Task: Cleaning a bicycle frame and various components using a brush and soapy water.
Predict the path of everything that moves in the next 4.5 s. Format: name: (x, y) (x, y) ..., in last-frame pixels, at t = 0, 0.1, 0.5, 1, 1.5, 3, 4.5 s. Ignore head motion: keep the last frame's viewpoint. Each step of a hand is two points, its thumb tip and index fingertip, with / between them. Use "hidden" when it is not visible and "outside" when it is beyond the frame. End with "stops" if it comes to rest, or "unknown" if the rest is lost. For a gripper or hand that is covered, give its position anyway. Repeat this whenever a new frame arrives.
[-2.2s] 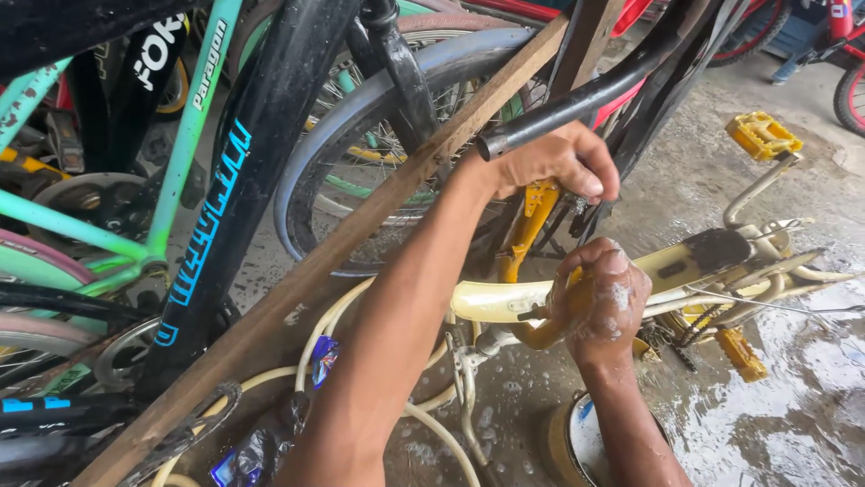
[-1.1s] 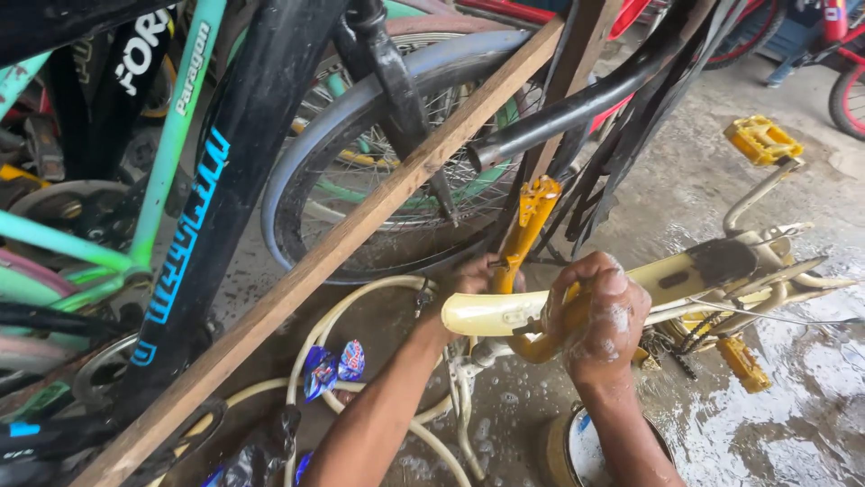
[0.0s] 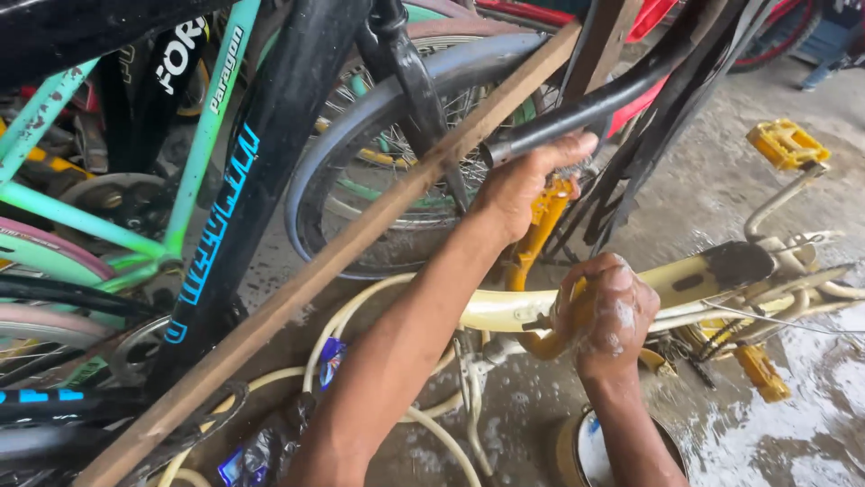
white bicycle frame with yellow fork: (669, 314) (669, 308) (668, 309) (662, 299) (671, 298) (740, 353) (636, 319)
small gray scrubbing pad: (574, 173) (547, 157) (537, 184) (523, 217) (510, 249) (529, 378) (470, 337)
left hand: (581, 133)/(581, 137) (567, 140)/(567, 140) (513, 237)/(532, 264) (506, 232)/(540, 233) (511, 214)/(543, 220) (540, 372)/(524, 371) (472, 331)/(471, 316)
right hand: (618, 268)/(571, 278) (618, 269)/(571, 278) (621, 272)/(571, 287) (624, 273)/(573, 283) (629, 277)/(575, 289) (624, 335)/(614, 302) (532, 279)/(547, 246)

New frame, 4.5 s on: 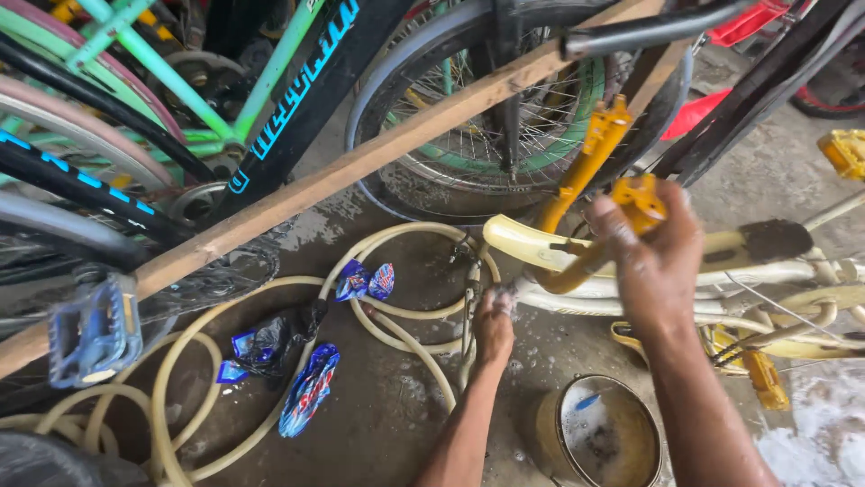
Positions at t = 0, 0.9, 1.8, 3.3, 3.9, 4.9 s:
white bicycle frame with yellow fork: (696, 281) (668, 277) (679, 291) (678, 297) (769, 292) (676, 294)
small gray scrubbing pad: (503, 298) hidden hidden hidden hidden (464, 299)
left hand: (506, 292)/(509, 279) (539, 277)/(546, 276) (527, 291)/(533, 295) (515, 294)/(520, 291) (593, 417)/(597, 410) (470, 304)/(470, 291)
right hand: (601, 214)/(624, 190) (629, 206)/(639, 227) (633, 215)/(645, 229) (621, 211)/(633, 234) (674, 294)/(670, 269) (480, 411)/(474, 399)

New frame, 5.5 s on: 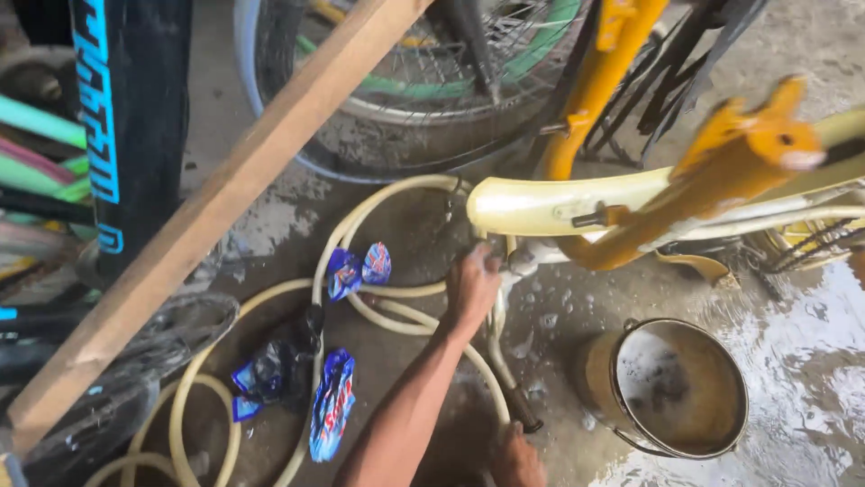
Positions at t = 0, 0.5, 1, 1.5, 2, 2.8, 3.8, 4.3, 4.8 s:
white bicycle frame with yellow fork: (737, 216) (797, 189) (801, 204) (780, 208) (800, 206) (802, 210) (788, 212) (810, 195) (810, 195)
small gray scrubbing pad: (489, 260) (501, 261) (501, 244) (504, 295) (495, 258) (500, 263) (542, 334) (668, 365) (704, 376)
left hand: (498, 262)/(494, 250) (504, 251)/(499, 244) (499, 248)/(499, 246) (505, 284)/(503, 275) (500, 256)/(505, 252) (495, 265)/(501, 261) (542, 342)/(558, 332) (657, 393)/(688, 387) (579, 396)/(592, 389)
right hand: (495, 445)/(516, 422) (475, 418)/(481, 410) (514, 398)/(531, 378) (520, 397)/(527, 368) (519, 398)/(527, 369) (513, 401)/(526, 372) (530, 408)/(528, 375) (671, 375)/(675, 353) (737, 380)/(739, 366)

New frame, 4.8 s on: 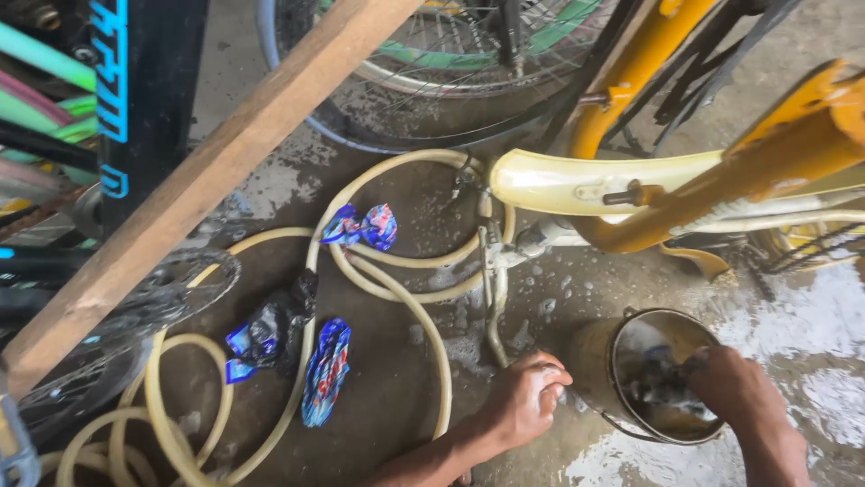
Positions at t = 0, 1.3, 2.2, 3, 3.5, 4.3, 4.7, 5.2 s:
white bicycle frame with yellow fork: (770, 214) (770, 214) (770, 214) (770, 214) (778, 200) (787, 220) (793, 220) (783, 213)
small gray scrubbing pad: (665, 376) (517, 244) hidden (504, 248) hidden hidden (524, 273) (496, 255)
left hand: (552, 390)/(565, 384) (534, 265)/(523, 238) (532, 250)/(540, 235) (525, 267)/(521, 235) (483, 232)/(485, 234) (486, 236)/(498, 230) (526, 274)/(529, 258) (512, 268)/(500, 244)
right hand: (695, 380)/(697, 367) (507, 327)/(502, 325) (542, 315)/(548, 297) (541, 315)/(551, 284) (477, 344)/(507, 311) (489, 361)/(502, 335) (508, 346)/(505, 330) (515, 284)/(517, 270)

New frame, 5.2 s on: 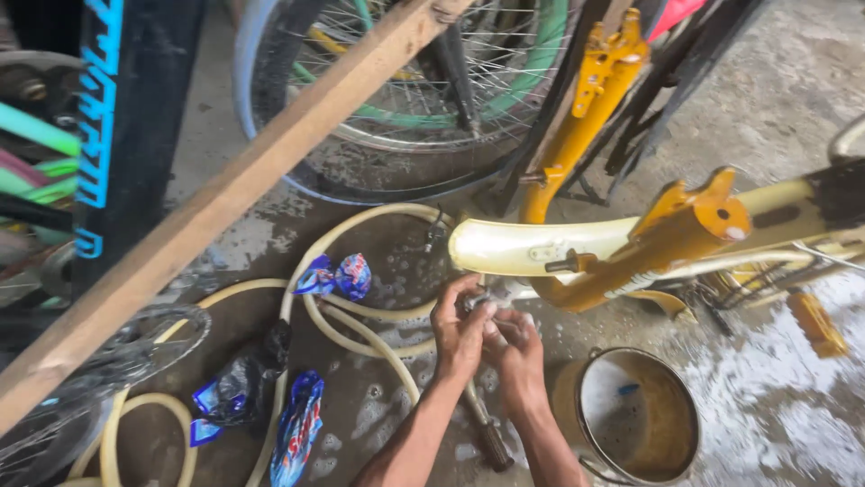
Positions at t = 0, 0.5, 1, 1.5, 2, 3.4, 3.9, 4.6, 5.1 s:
white bicycle frame with yellow fork: (723, 260) (723, 260) (723, 260) (723, 260) (723, 260) (700, 258) (710, 239) (700, 238) (704, 250)
small gray scrubbing pad: (474, 302) (487, 330) (481, 299) (474, 311) (502, 296) hidden (511, 327) (571, 305) (554, 296)
left hand: (489, 314)/(478, 290) (497, 341)/(498, 317) (487, 329)/(496, 312) (473, 324)/(488, 308) (501, 315)/(494, 283) (487, 292)/(487, 258) (492, 347)/(517, 300) (515, 330)/(526, 297) (480, 332)/(475, 279)
right hand: (492, 330)/(495, 316) (507, 359)/(499, 346) (693, 454)/(681, 434) (676, 421)/(672, 400) (662, 427)/(657, 401) (590, 280)/(583, 263) (596, 282)/(584, 240) (552, 342)/(553, 300) (539, 304)/(543, 293)

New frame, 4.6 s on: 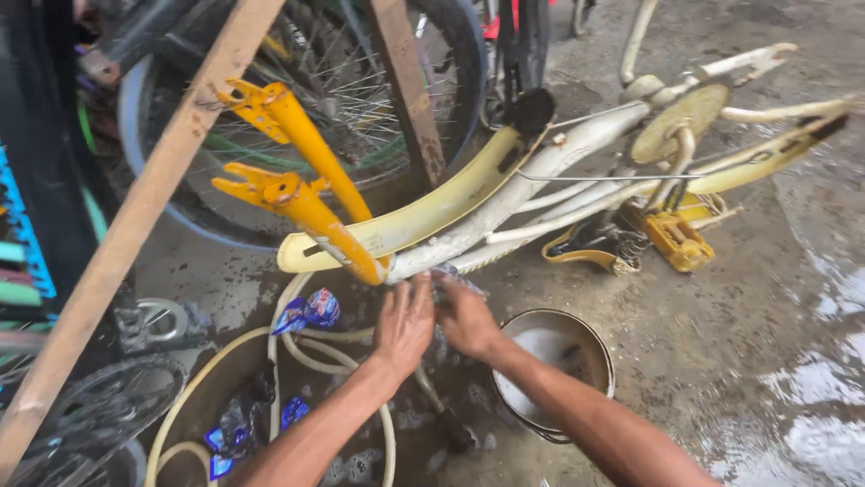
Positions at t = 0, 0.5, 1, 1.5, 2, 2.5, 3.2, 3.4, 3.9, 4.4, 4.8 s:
white bicycle frame with yellow fork: (534, 192) (546, 200) (546, 208) stops
small gray scrubbing pad: (451, 281) (441, 278) (443, 281) (475, 275) (440, 295) (482, 271) (542, 238) (479, 271) (488, 270) (478, 273) (539, 232)
left hand: (419, 316)/(421, 286) (391, 326)/(375, 284) (410, 316)/(413, 287) (417, 312)/(411, 285) (412, 310)/(406, 289) (418, 309)/(414, 291) (411, 314)/(402, 280) stops
right hand: (441, 317)/(437, 282) (430, 289)/(432, 278) (433, 288)/(435, 287) (462, 291)/(461, 286) (451, 297)/(446, 293) (473, 289)/(472, 287) (541, 259)/(531, 245) (478, 293)/(469, 271) (486, 290)/(474, 270) (476, 290)/(468, 276) (530, 266)/(521, 253)

